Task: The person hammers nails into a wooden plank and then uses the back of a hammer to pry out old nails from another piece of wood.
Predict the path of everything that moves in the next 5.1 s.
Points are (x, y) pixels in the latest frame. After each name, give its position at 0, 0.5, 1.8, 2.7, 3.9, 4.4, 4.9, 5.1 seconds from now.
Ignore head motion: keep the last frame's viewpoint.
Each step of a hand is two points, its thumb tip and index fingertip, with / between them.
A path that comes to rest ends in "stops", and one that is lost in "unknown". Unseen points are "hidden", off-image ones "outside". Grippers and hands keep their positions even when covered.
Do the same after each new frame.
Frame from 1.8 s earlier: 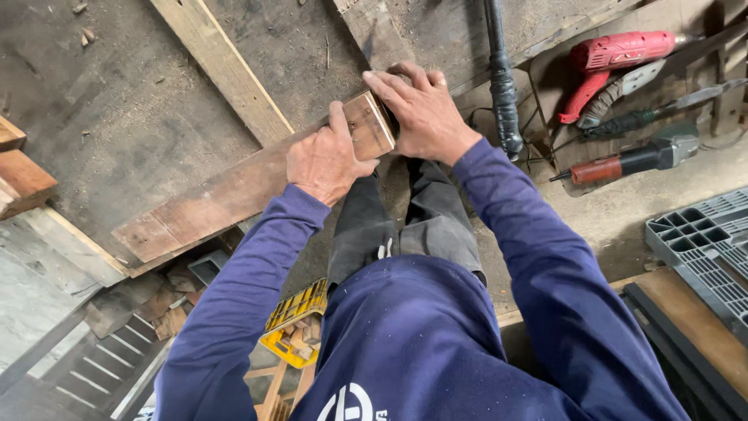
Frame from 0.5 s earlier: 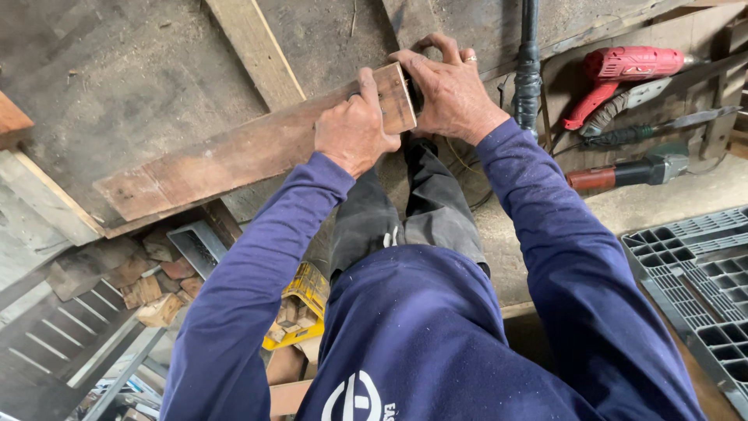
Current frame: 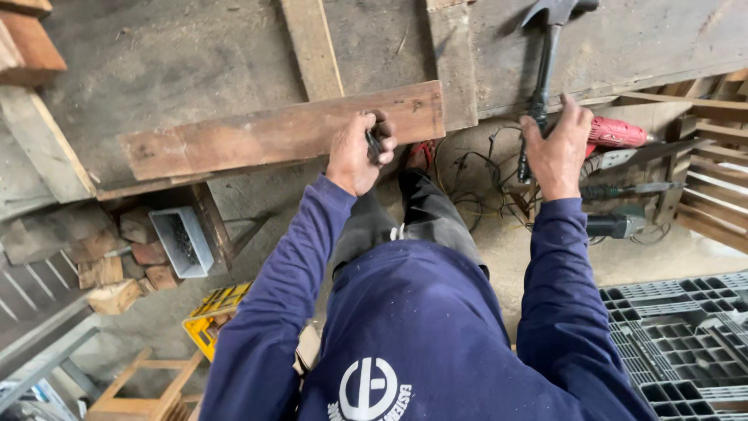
long reddish wooden plank: (286, 132) (286, 132) (286, 132) (286, 132) (263, 129) (264, 131) (261, 122) (259, 120)
claw hammer: (543, 80) (539, 68) (531, 73) (457, 189) (424, 176) (429, 180) (450, 163) (543, 307)
handful of nails: (373, 145) (373, 149) (372, 164) (392, 106) (390, 111) (376, 92) (368, 76) (368, 70)
left hand: (372, 115)/(384, 117) (367, 132)/(382, 119) (364, 140)/(386, 143) (415, 106)/(416, 95) (407, 106)/(414, 94) (389, 87)/(390, 80) (374, 73)/(380, 70) (371, 74)/(380, 65)
right hand: (520, 121)/(559, 92) (512, 122)/(533, 116) (502, 125)/(522, 119) (435, 240)/(440, 230) (409, 224)/(412, 228) (422, 222)/(425, 228) (444, 212)/(441, 215) (430, 238)/(430, 224)

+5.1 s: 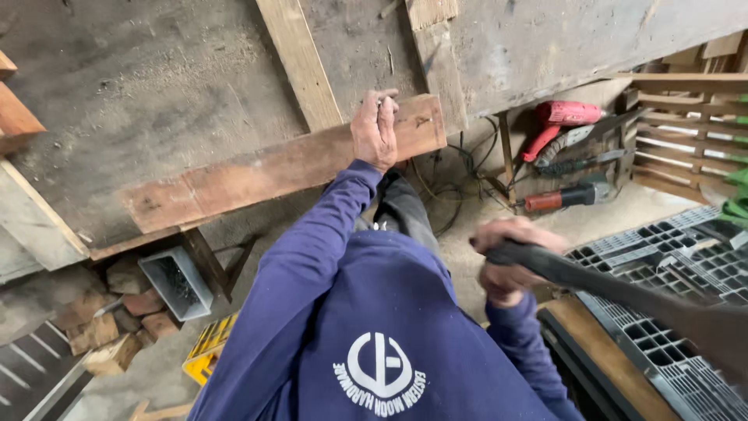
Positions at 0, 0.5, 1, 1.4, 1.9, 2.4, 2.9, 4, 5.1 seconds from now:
long reddish wooden plank: (285, 165) (283, 168) (290, 185) (289, 189) (289, 189) (274, 189) (266, 193) (262, 183) (259, 201)
claw hammer: (614, 290) (561, 238) (441, 186) (457, 197) (456, 192) (457, 196) (466, 203) (605, 264) (464, 63)
handful of nails: (381, 103) (376, 106) (383, 100) (384, 113) (396, 136) (401, 144) (349, 120) (345, 111) hidden
left hand: (386, 106)/(391, 97) (382, 105)/(382, 99) (390, 102)/(391, 83) (404, 112)/(402, 110) (411, 139)/(409, 128) (414, 146)/(416, 134) (347, 109)/(350, 103) (349, 106)/(348, 97) (257, 245)/(249, 243)
right hand: (485, 249)/(479, 236) (467, 251)/(463, 233) (436, 224)/(438, 232) (449, 233)/(449, 239) (456, 229)/(458, 231) (463, 238)/(467, 242) (471, 240)/(467, 243) (495, 276)/(485, 252) (476, 114)/(489, 97)

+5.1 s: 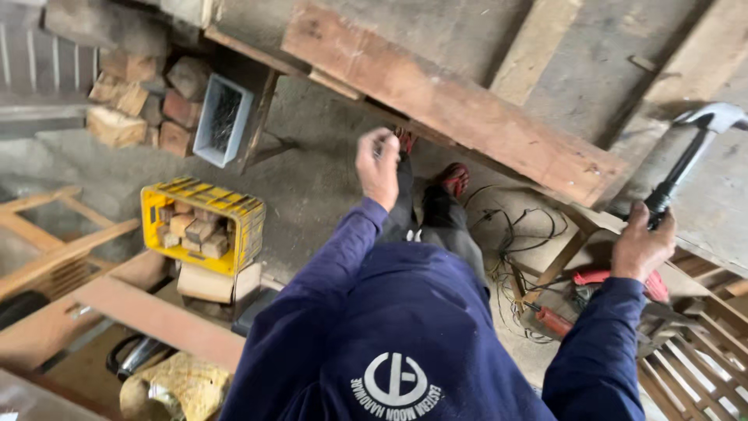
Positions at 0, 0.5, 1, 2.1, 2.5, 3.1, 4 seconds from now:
long reddish wooden plank: (450, 103) (450, 103) (450, 103) (420, 84) (429, 85) (458, 99) (467, 102)
claw hammer: (684, 166) (634, 211) stops
pale square wooden block: (335, 84) (354, 99) (355, 95) (306, 5) outside stops
left hand: (394, 140)/(386, 132) (370, 110)/(317, 85) (359, 108)/(319, 67) (277, 21)/(282, 41) (276, 47)/(277, 60) (409, 129)/(437, 48) (409, 121)/(431, 54)
right hand: (640, 213)/(664, 210) (395, 180)/(395, 168) (362, 119)/(383, 106) (331, 75)/(347, 46) (290, 84)/(299, 51) (425, 132)/(461, 107) (422, 121)/(457, 83)

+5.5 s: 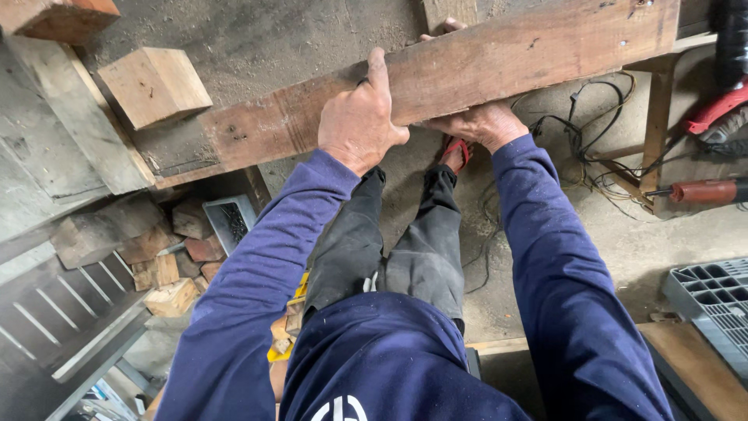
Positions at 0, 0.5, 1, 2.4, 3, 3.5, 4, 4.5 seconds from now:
claw hammer: (734, 41) (734, 41) (734, 41) (579, 125) (517, 155) (525, 140) (531, 128) (548, 126)
handful of nails: hidden hidden hidden (469, 161) (374, 141) (453, 62) (467, 59) (474, 56)
left hand: (402, 129)/(373, 46) (405, 134)/(376, 50) (410, 135)/(411, 121) (461, 138)/(469, 140) (378, 125)/(393, 134) (473, 63)/(472, 56) (475, 62)/(477, 45) (478, 63)/(483, 45)
right hand: (410, 125)/(421, 47) (414, 128)/(425, 51) (514, 125)/(525, 100) (564, 191)/(553, 183) (494, 217)/(497, 214) (502, 204)/(510, 191) (524, 194)/(531, 186) (541, 194)/(543, 194)

